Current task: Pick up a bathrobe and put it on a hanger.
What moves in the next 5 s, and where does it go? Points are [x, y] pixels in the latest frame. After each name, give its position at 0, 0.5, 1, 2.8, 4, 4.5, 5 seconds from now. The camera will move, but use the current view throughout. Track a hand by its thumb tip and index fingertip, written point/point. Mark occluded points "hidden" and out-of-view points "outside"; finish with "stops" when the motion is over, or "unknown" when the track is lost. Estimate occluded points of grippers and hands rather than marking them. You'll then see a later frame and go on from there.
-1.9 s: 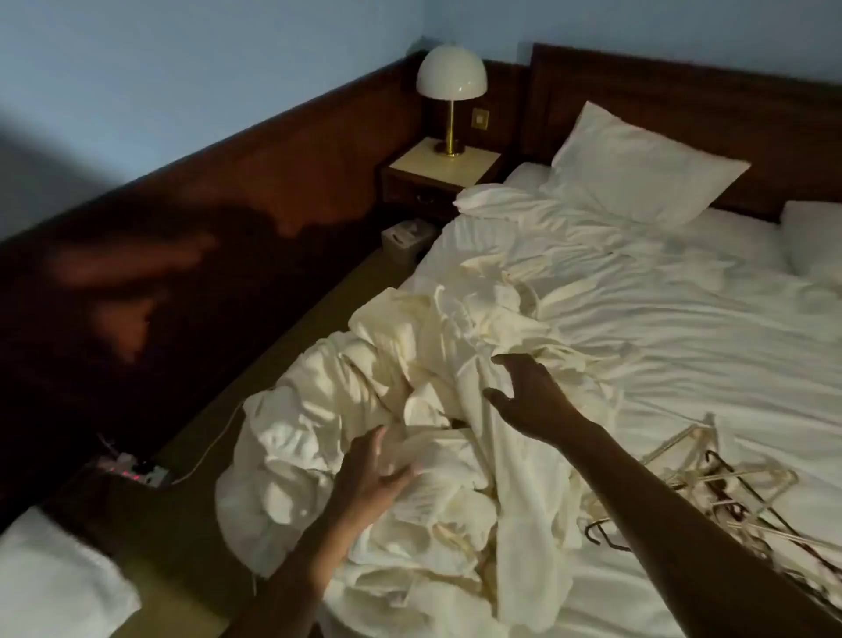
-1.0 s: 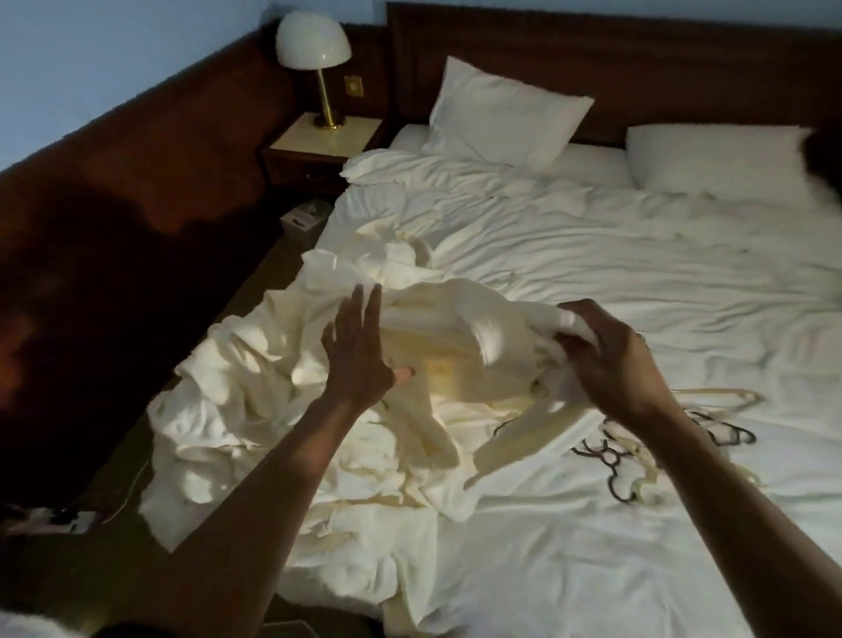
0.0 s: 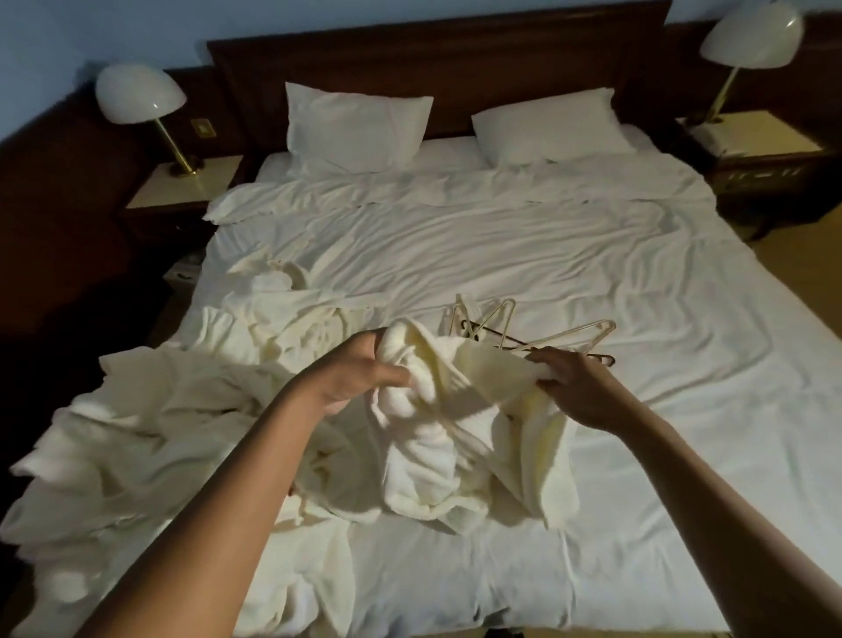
white bathrobe: [463, 421] [402, 412] [393, 407] [469, 401] [473, 403] [482, 406] [481, 411]
beige plastic hanger: hidden hidden hidden [562, 390] [413, 390] [446, 400] [482, 383]
left hand: [414, 387]/[415, 363] [355, 321]/[339, 324] [337, 317]/[348, 324] [441, 367]/[432, 378] [455, 307]/[467, 290] [461, 324]/[465, 290] [460, 299]/[469, 290]
right hand: [544, 389]/[528, 365] [467, 353]/[477, 380] [472, 357]/[480, 361] [593, 373]/[594, 371] [501, 320]/[488, 311] [504, 303]/[497, 291] [478, 286]/[458, 272]

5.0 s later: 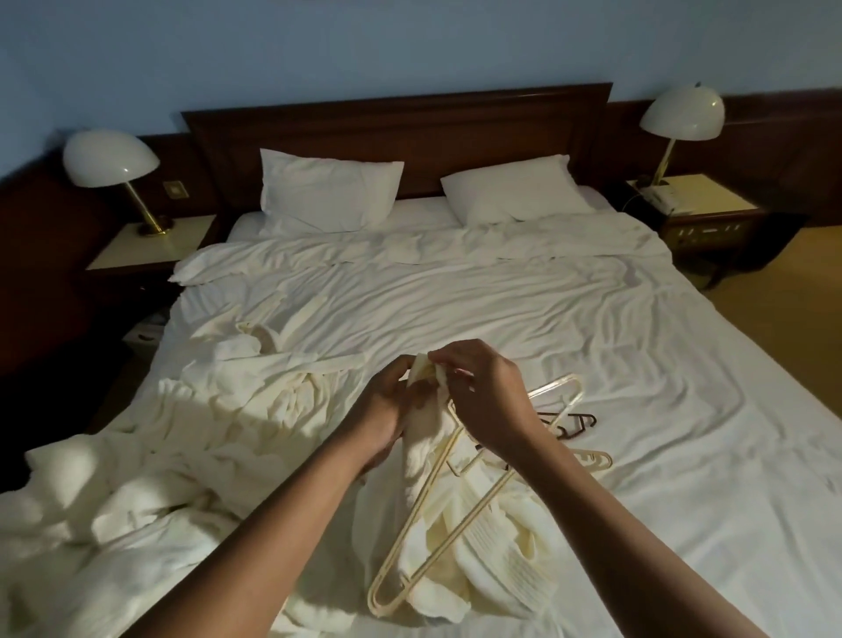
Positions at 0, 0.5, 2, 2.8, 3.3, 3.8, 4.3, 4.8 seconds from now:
white bathrobe: [460, 513] [443, 513] [405, 426] [391, 390] [406, 364] [395, 310] [420, 272] [467, 69]
beige plastic hanger: [460, 480] [414, 419] [436, 283] [403, 273] [385, 217] [439, 85] [467, 9] outside
left hand: [434, 383]/[442, 373] [407, 385]/[435, 365] [378, 296]/[370, 291] [329, 255]/[306, 265] [334, 213]/[293, 244] [276, 239]/[250, 202] [309, 221]/[289, 203] [491, 220]/[431, 154]
right hand: [451, 371]/[430, 355] [460, 305]/[459, 295] [460, 207]/[449, 191] [520, 196]/[520, 203] [439, 229]/[447, 199] [522, 89]/[527, 90] [569, 30]/[567, 28] outside

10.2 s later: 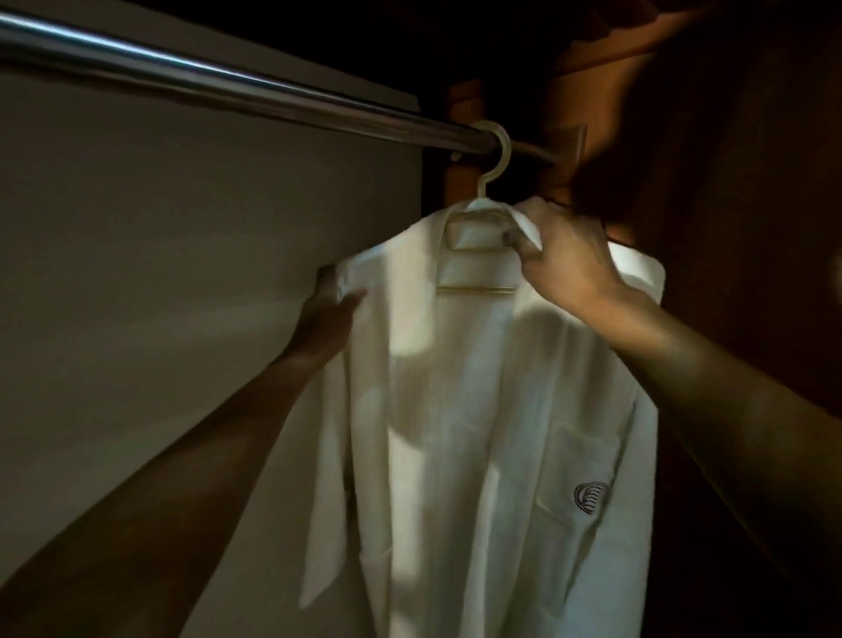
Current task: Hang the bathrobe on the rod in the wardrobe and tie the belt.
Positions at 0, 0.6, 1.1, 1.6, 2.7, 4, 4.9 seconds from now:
white bathrobe: [480, 428] [474, 433] [477, 446] [487, 463] [444, 489] [515, 458] [500, 450]
beige plastic hanger: [479, 243] [484, 245] [493, 272] stops
left hand: [366, 288]/[347, 268] [362, 267]/[349, 246] [561, 319]/[509, 318] [547, 334]/[534, 323] [436, 589]/[426, 588] [555, 601]/[549, 582] [406, 439]/[406, 428]
right hand: [507, 232]/[513, 217] [519, 239]/[525, 223] [605, 335]/[630, 294] [588, 376]/[609, 332] outside/[433, 585] outside/[658, 625] [629, 547]/[648, 525]

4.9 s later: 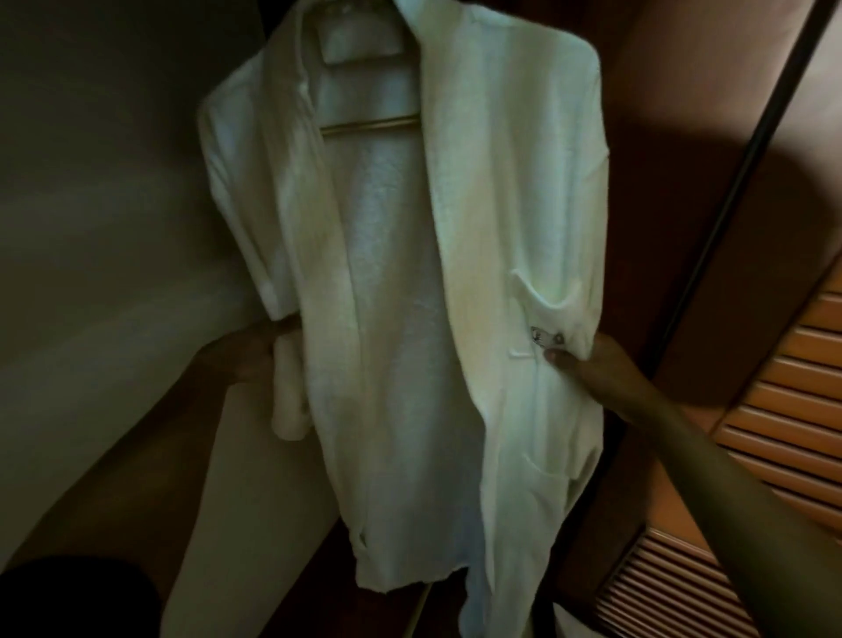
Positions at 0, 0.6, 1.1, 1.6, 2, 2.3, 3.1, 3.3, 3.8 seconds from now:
white bathrobe: [421, 303] [424, 295] [458, 313] [430, 328] [387, 338] [408, 371] [433, 370] [408, 372] [398, 377]
left hand: [322, 315]/[321, 308] [478, 331]/[476, 357] [438, 488]/[428, 440] [320, 552]/[326, 555] outside outside [473, 617]/[477, 616] [509, 575]/[514, 596] [411, 563]/[459, 558]
right hand: [542, 351]/[554, 332] [406, 386]/[450, 334] [502, 390]/[510, 337] [529, 445]/[531, 418] [576, 493]/[573, 484] [586, 533]/[580, 518] [556, 565]/[550, 556] [504, 616]/[490, 559] [478, 589]/[481, 606]

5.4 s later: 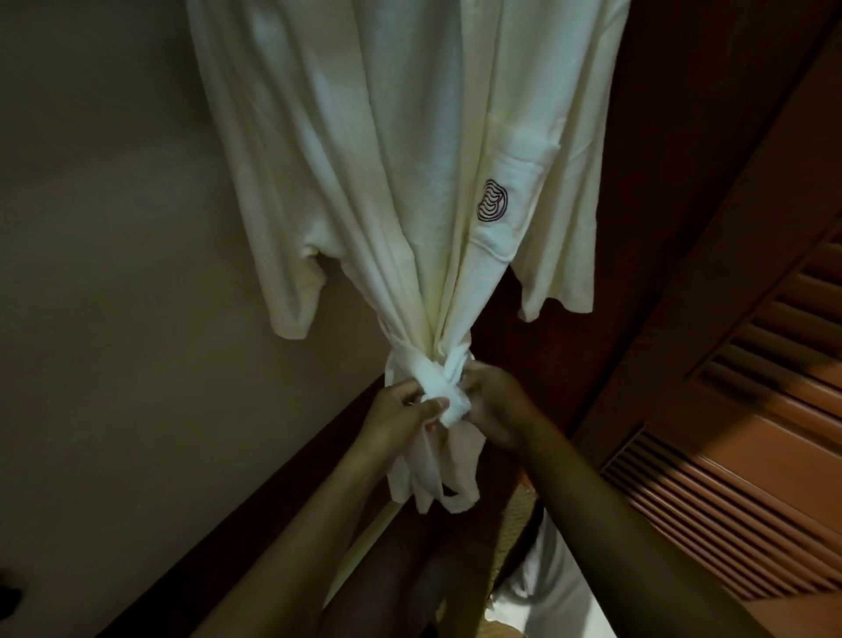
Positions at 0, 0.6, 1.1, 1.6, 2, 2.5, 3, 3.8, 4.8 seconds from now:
white bathrobe: [421, 217] [446, 215] [451, 206] [436, 208] [421, 203] [419, 207] [436, 216] [402, 164] [416, 165]
left hand: [445, 400]/[450, 396] [441, 355]/[455, 357] [448, 363]/[428, 354] [436, 380]/[425, 371] [432, 378]/[430, 370] [403, 365]/[412, 369] [428, 365]/[422, 372] [341, 250]/[355, 235] outside
right hand: [465, 390]/[454, 382] [459, 370]/[452, 366] [461, 344]/[462, 346] [618, 247]/[621, 240] [468, 374]/[471, 364] [478, 261]/[489, 266] [453, 335]/[460, 355] [438, 281]/[430, 257] outside

